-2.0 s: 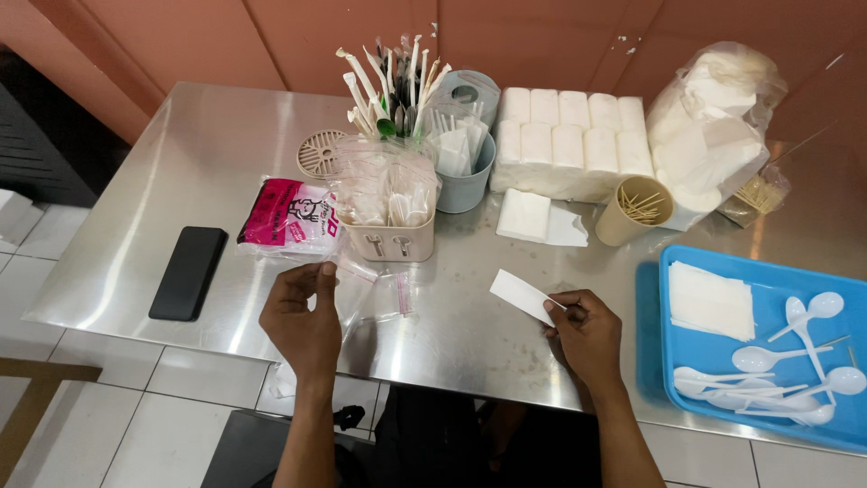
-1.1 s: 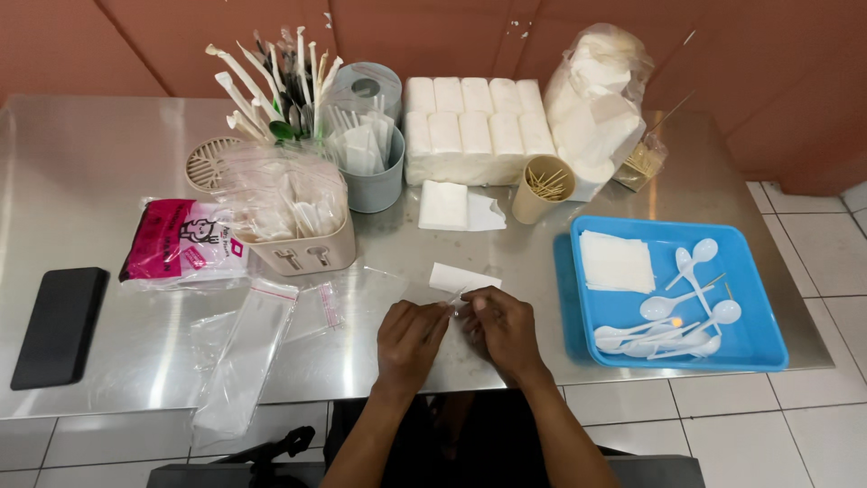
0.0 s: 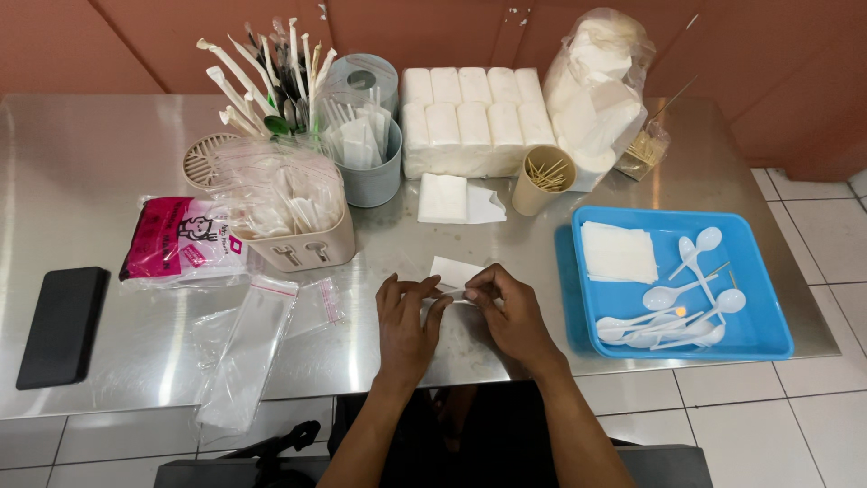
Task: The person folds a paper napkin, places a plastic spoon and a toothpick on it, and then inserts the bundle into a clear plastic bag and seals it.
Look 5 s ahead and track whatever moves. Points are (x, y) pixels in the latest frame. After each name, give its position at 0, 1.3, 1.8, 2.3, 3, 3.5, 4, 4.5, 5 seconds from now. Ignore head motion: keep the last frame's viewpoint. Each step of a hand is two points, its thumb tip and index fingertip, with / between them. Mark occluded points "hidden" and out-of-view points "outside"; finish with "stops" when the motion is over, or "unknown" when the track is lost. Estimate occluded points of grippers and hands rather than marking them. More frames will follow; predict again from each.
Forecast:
folded white paper napkin: (459, 272) (459, 272) (459, 272) (466, 277) (468, 294) (456, 301) (409, 295) (410, 296) (427, 296)
clear plastic bag: (436, 293) (438, 293) (405, 293) (402, 293) (391, 289) (392, 289) (406, 291) (414, 296) (417, 293)
left hand: (447, 295)/(437, 278) (390, 285)/(376, 272) (419, 289)/(423, 295) (407, 280)/(413, 289) (402, 281)/(409, 286) (404, 278)/(412, 284) (419, 284)/(418, 296) (416, 291)/(416, 299) (379, 273)/(399, 265)
right hand: (470, 290)/(466, 286) (503, 289)/(501, 287) (437, 299)/(439, 291) (487, 286)/(497, 283) (494, 298)/(502, 295) (481, 305)/(487, 299) (437, 297)/(453, 290) (437, 306)/(438, 293) (460, 302)/(457, 294)

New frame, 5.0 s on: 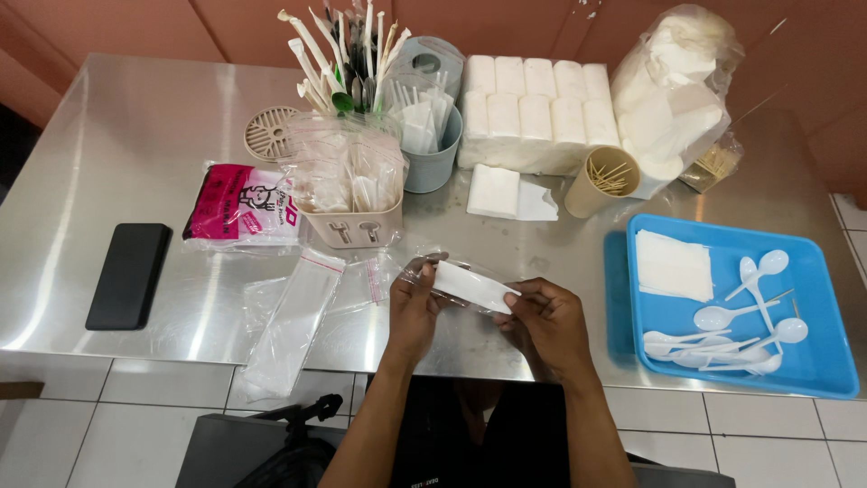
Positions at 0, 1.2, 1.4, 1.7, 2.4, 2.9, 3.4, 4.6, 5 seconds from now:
folded white paper napkin: (474, 287) (481, 281) (479, 282) (475, 284) (471, 282) (442, 270) stops
clear plastic bag: (463, 283) (485, 278) (484, 279) (484, 282) (486, 286) (458, 271) (462, 267) (463, 271) (457, 267)
white plastic spoon: (757, 274) (757, 274) (757, 274) (757, 274) (757, 274) (757, 274) (774, 265) (537, 285) (486, 277)
left hand: (429, 259)/(447, 253) (462, 281)/(449, 259) (466, 287)/(452, 262) (471, 288)/(457, 266) (479, 288)/(491, 311) (448, 272)/(431, 312) (450, 269)/(450, 306) (445, 271)/(451, 289) (449, 273)/(457, 290)
right hand: (506, 297)/(503, 289) (506, 306)/(519, 286) (500, 307)/(508, 295) (502, 299)/(516, 288) (506, 307)/(524, 290) (558, 296)/(560, 295) (772, 290)/(747, 273) (595, 294)/(606, 296) (548, 284)/(552, 287)

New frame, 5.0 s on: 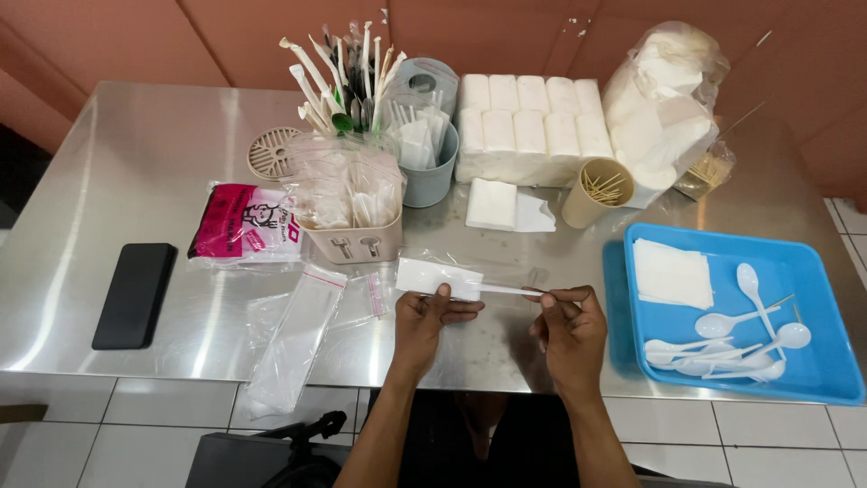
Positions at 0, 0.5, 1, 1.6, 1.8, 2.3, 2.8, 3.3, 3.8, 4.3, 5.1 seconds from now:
white plastic spoon: (485, 287) (465, 286) (463, 288) (455, 288) stops
wooden toothpick: (797, 312) (797, 312) (797, 312) (797, 312) (797, 312) (797, 312) (797, 312) (797, 312) hidden hidden (798, 278)
left hand: (449, 284)/(457, 301) (450, 285)/(459, 296) (443, 284)/(446, 298) (446, 282)/(440, 299) (443, 280)/(434, 299) (436, 282)/(440, 289) (438, 284)/(426, 306) (440, 281)/(442, 295) (443, 282)/(417, 310) (447, 282)/(447, 283) (441, 282)/(441, 279)
right hand: (546, 293)/(550, 296) (520, 296)/(518, 294) (516, 300)/(514, 298) (503, 309)/(508, 301) (508, 304)/(515, 294) (508, 300)/(516, 300) (510, 298)/(526, 294) (607, 299)/(609, 299) (804, 308)/(813, 294) (790, 305)/(797, 291) (782, 273)/(776, 270)

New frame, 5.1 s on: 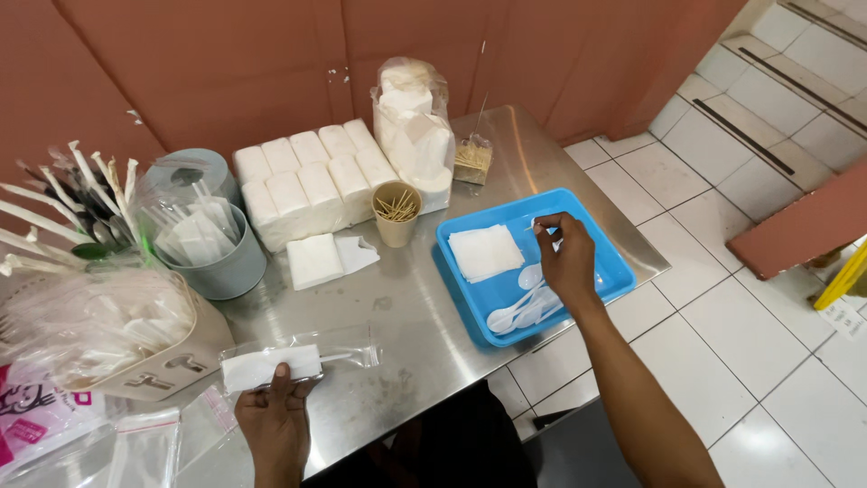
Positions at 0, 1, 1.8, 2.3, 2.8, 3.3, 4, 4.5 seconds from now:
folded white paper napkin: (271, 367) (276, 366) (262, 381) (262, 378) (266, 378) (286, 361) (371, 406) (372, 414)
clear plastic bag: (299, 359) (296, 359) (281, 371) (283, 368) (288, 367) (311, 348) (363, 383) (365, 395)
white plastic spoon: (298, 362) (303, 359) (282, 374) (281, 372) (287, 373) (301, 352) (366, 385) (367, 397)
wooden toothpick: (546, 226) (325, 351) (303, 367) (282, 373) (284, 369) (300, 351) (361, 389) (360, 401)
left hand: (280, 366)/(282, 361) (288, 367)/(288, 363) (296, 363)/(288, 376) (302, 366)/(294, 378) (304, 364)/(294, 369) (290, 364)/(283, 351) (347, 343)/(344, 323) (337, 349)/(338, 326)
right hand: (539, 226)/(536, 225) (350, 347)/(348, 339) (336, 354)/(327, 349) (335, 353)/(311, 361) (325, 365)/(321, 345) (350, 328)/(354, 330) (366, 331)/(365, 332) (361, 337)/(355, 324)

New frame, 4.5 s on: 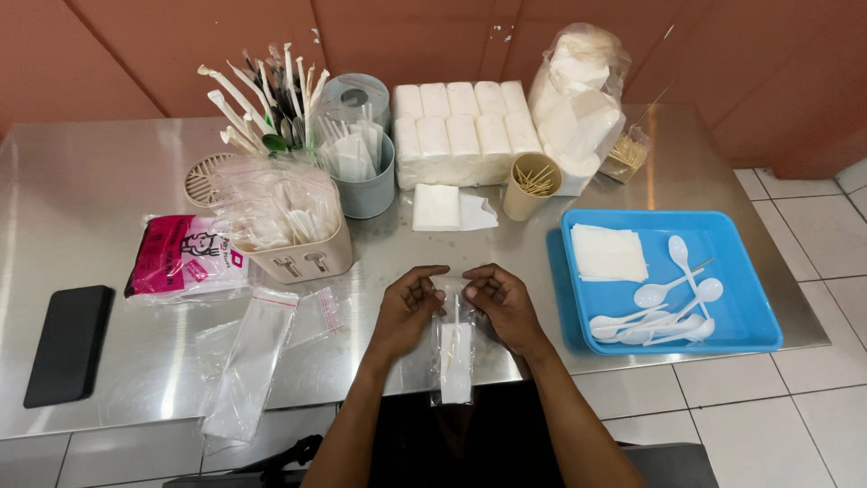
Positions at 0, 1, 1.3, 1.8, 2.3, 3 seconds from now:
folded white paper napkin: (457, 362) (452, 365) (448, 361) (450, 366) (426, 324) (364, 141)
clear plastic bag: (455, 343) (452, 351) (448, 348) (448, 355) (426, 314) (362, 128)
white plastic spoon: (457, 346) (453, 350) (450, 345) (450, 352) (427, 311) (364, 128)
wooden toothpick: (451, 346) (448, 351) (444, 347) (445, 351) (423, 311) hidden
left hand: (444, 292)/(450, 272) (458, 297)/(459, 295) (449, 287)/(451, 289) (461, 299)/(463, 290) (436, 265)/(440, 258) (364, 91)/(366, 87)
right hand: (466, 290)/(463, 275) (459, 296)/(459, 297) (462, 295)/(459, 297) (461, 298)/(457, 300) (467, 298)/(464, 272) (467, 293)/(465, 273)

